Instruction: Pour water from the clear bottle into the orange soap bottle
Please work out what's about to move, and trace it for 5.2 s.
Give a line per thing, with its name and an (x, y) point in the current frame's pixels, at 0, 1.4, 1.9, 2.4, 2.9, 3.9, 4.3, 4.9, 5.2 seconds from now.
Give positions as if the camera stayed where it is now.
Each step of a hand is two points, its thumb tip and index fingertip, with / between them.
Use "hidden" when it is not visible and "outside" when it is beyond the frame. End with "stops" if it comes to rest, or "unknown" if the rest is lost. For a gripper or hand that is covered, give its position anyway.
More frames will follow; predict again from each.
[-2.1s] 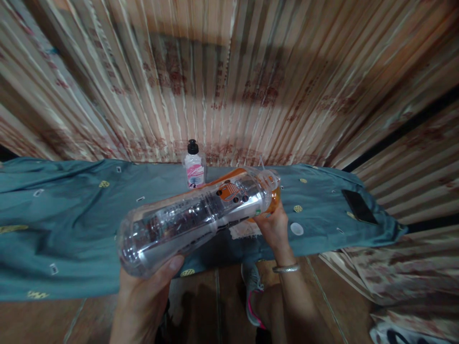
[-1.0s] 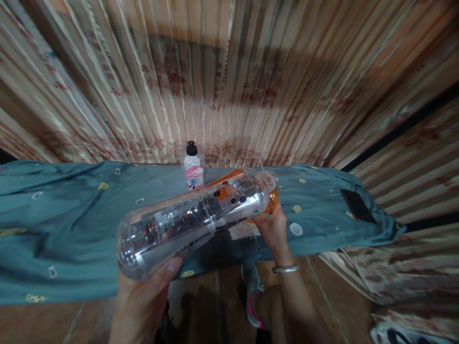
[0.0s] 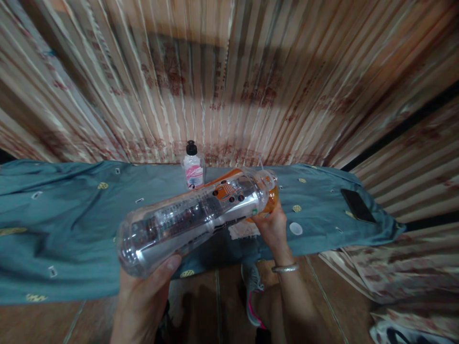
clear plastic bottle with orange label: (196, 217) (202, 212) (205, 206) (208, 208) (207, 213) stops
left hand: (186, 243)/(159, 207) (183, 240)/(165, 206) (186, 228)/(165, 196) (190, 231)/(176, 202) (192, 237)/(172, 208) (192, 241)/(175, 209) (193, 239)/(170, 204) stops
right hand: (245, 206)/(263, 192) (244, 207)/(263, 193) (248, 207)/(262, 196) (248, 208)/(263, 202) stops

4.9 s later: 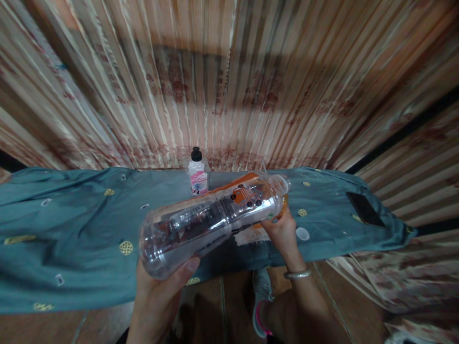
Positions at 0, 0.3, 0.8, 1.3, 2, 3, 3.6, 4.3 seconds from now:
left hand: (200, 246)/(176, 212) (199, 248)/(176, 213) (198, 250)/(173, 216) (200, 251)/(176, 216) (202, 250)/(176, 214) (200, 248)/(183, 217) stops

